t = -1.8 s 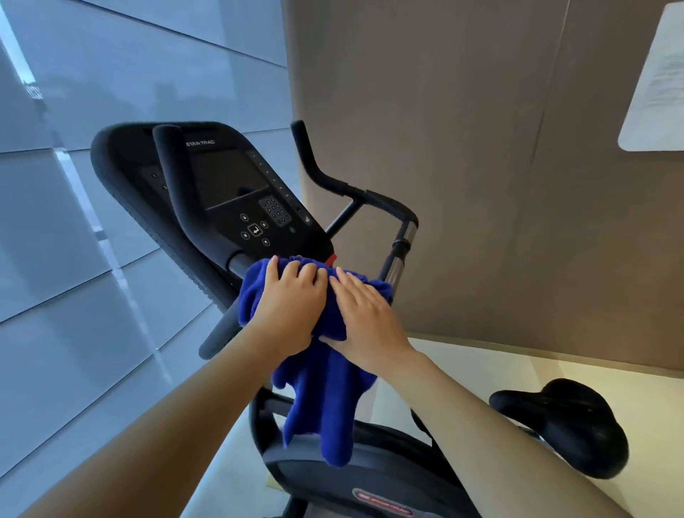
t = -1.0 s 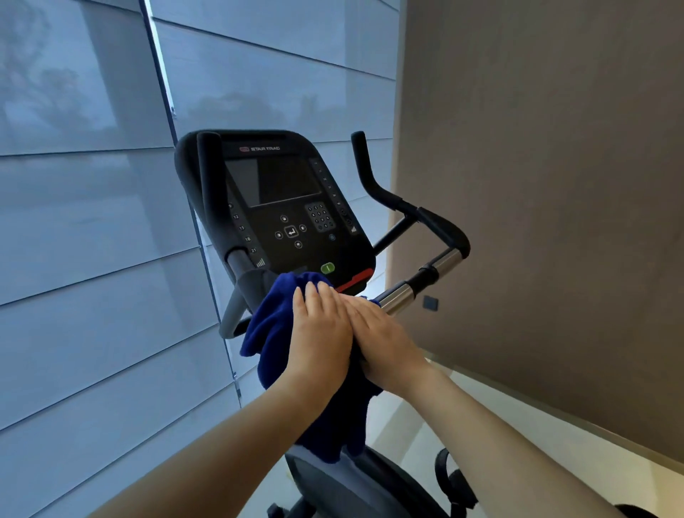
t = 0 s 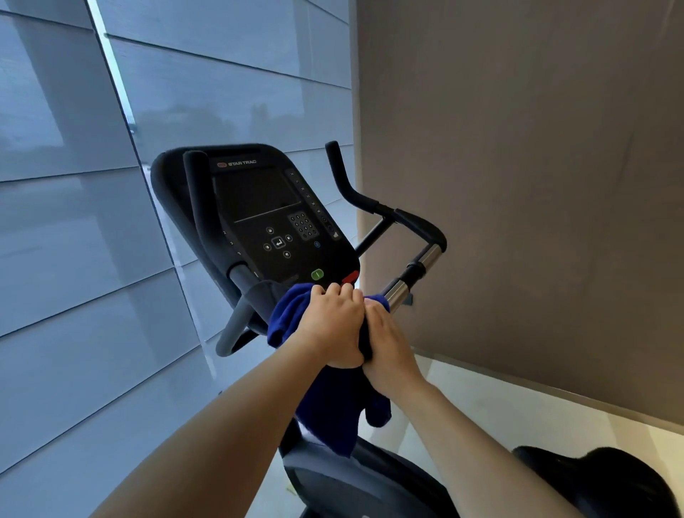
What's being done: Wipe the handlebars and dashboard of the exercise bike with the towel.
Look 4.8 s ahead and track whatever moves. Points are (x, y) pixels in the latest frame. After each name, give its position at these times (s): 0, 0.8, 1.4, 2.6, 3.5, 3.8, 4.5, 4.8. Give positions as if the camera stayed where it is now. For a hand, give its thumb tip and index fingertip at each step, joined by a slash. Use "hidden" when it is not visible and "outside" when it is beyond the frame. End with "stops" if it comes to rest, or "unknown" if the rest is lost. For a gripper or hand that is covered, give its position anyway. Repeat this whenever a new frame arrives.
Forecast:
blue towel: (333, 376) (330, 344) (391, 352) (395, 329) (398, 331) (414, 306) (420, 291) (431, 290)
left hand: (366, 346)/(360, 308) (330, 358)/(325, 304) (373, 314)/(365, 305) (392, 304)/(388, 296) (392, 299)/(390, 296) (402, 299)/(393, 269) (415, 273)/(410, 267) (418, 266)/(414, 255)
right hand: (348, 338)/(352, 306) (354, 352)/(349, 319) (400, 327)/(379, 288) (385, 297)/(384, 287) (382, 300)/(382, 284) (408, 294)/(403, 272) (418, 261)/(420, 257) (420, 266)/(417, 254)

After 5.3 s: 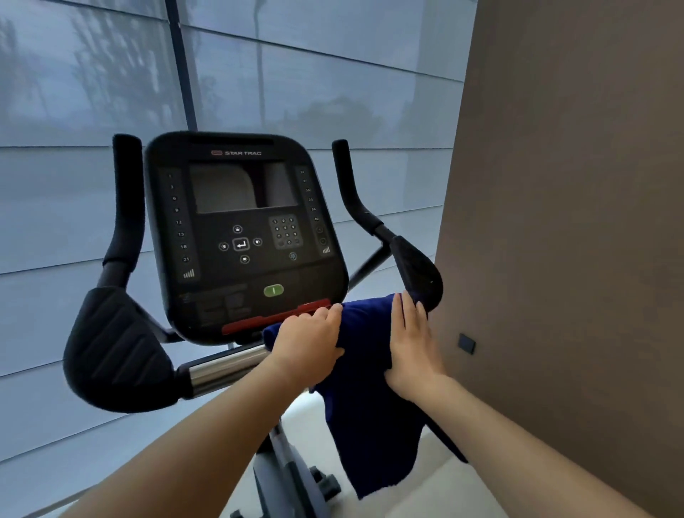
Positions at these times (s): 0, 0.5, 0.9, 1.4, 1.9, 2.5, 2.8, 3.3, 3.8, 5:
blue towel: (366, 374) (370, 332) (378, 364) (416, 352) outside outside (661, 358) (466, 297) (435, 294) (429, 283)
left hand: (345, 342)/(341, 295) (343, 325)/(347, 318) (368, 324)/(366, 324) (385, 321)/(414, 298) outside outside (624, 312)/(630, 290) (447, 286)/(436, 254) (415, 265)/(398, 241) (417, 250)/(405, 224)
right hand: (385, 360)/(399, 291) (370, 312)/(370, 309) (373, 315)/(374, 309) (454, 342)/(436, 325) outside outside (647, 328)/(652, 319) (471, 271)/(471, 250) (430, 250)/(417, 242) (424, 251)/(414, 232)

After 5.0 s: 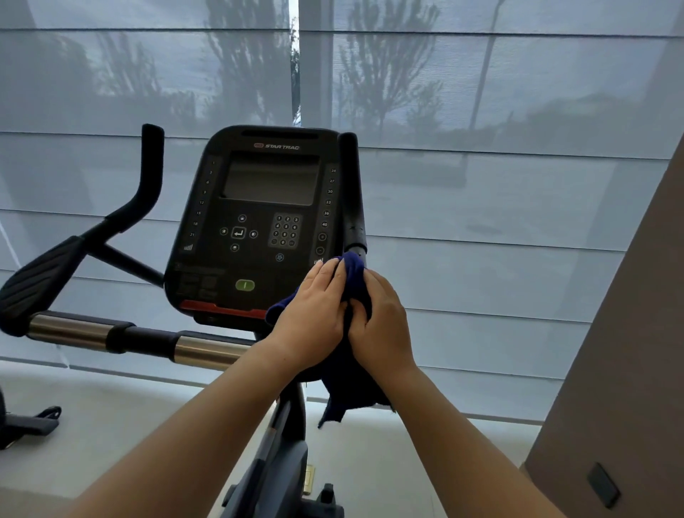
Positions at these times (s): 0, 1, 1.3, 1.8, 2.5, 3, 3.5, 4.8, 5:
blue towel: (344, 344) (374, 304) (356, 314) (294, 390) (317, 351) (322, 371) (345, 333) (354, 222) (354, 239)
left hand: (344, 291)/(345, 250) (369, 262)/(370, 235) (335, 278)/(348, 248) (289, 346)/(299, 296) (312, 297)/(297, 260) (323, 354)/(318, 303) (350, 286)/(344, 245) (343, 203)/(355, 152) (341, 231)/(353, 188)
right hand: (357, 297)/(354, 265) (382, 262)/(372, 256) (364, 279)/(358, 260) (301, 326)/(311, 294) (314, 274)/(323, 262) (327, 332)/(331, 290) (353, 267)/(350, 243) (358, 187)/(360, 153) (361, 210)/(358, 184)

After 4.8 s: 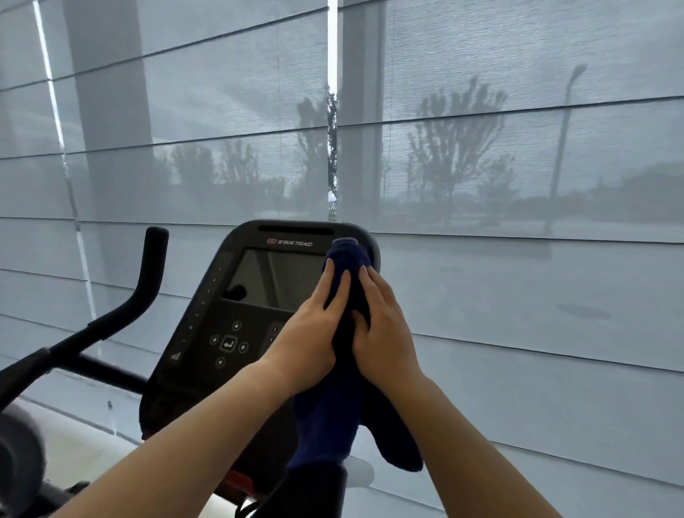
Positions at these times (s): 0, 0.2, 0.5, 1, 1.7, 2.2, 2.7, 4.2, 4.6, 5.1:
blue towel: (344, 363) (343, 390) (322, 427) outside (342, 344) (340, 365) (328, 477) (336, 378) (322, 468) outside
left hand: (335, 331)/(348, 266) (326, 373)/(347, 312) (297, 427)/(328, 368) outside/(310, 437) (345, 303)/(353, 236) (325, 345)/(353, 271) (281, 454)/(341, 385) (316, 353)/(352, 293) (269, 433)/(329, 382) outside/(292, 450)
right hand: (356, 310)/(359, 264) (357, 346)/(356, 306) (333, 397)/(330, 361) (321, 510)/(320, 446) (339, 278)/(357, 233) (346, 308)/(358, 266) (333, 423)/(337, 381) (349, 323)/(357, 283) (325, 407)/(326, 371) (290, 488)/(305, 439)

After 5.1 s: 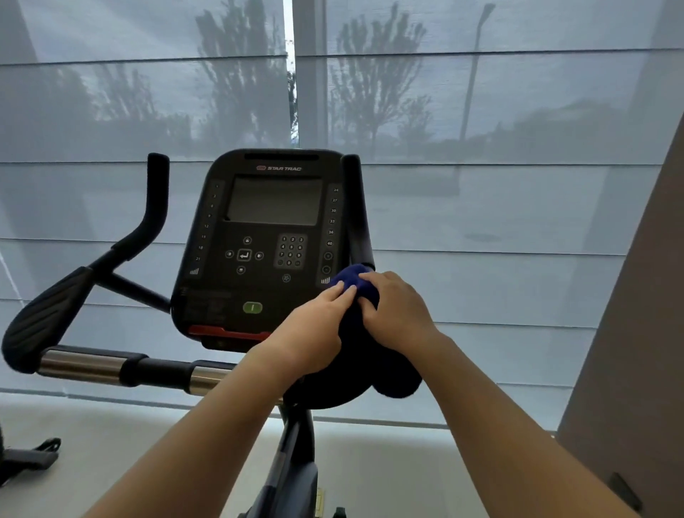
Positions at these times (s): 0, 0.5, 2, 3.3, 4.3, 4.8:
blue towel: (358, 326) (364, 310) (329, 390) (295, 387) (204, 400) (209, 389)
left hand: (332, 324)/(355, 277) (348, 291)/(348, 258) (328, 360)/(318, 313) (291, 409)/(286, 354) (212, 413)/(207, 363) (208, 384)/(199, 360)
right hand: (360, 293)/(358, 274) (357, 260)/(351, 253) (329, 325)/(322, 313) (311, 418)/(309, 358) (231, 389)/(227, 350) (228, 390)/(227, 355)

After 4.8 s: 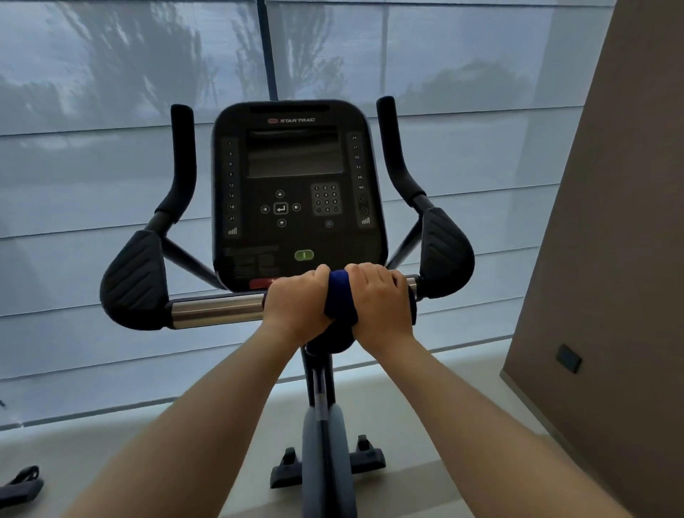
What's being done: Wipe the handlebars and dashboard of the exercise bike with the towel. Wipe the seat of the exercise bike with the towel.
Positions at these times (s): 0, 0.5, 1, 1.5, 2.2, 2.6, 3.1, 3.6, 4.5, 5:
blue towel: (339, 308) (218, 324) (206, 325) (248, 356) outside outside outside outside outside outside
left hand: (334, 305)/(323, 286) (213, 316)/(206, 297) (193, 319)/(193, 306) (240, 346)/(266, 317) outside outside outside outside outside outside
right hand: (354, 306)/(350, 275) (214, 324)/(221, 283) (216, 326)/(215, 305) (242, 371)/(272, 331) outside outside outside outside outside outside

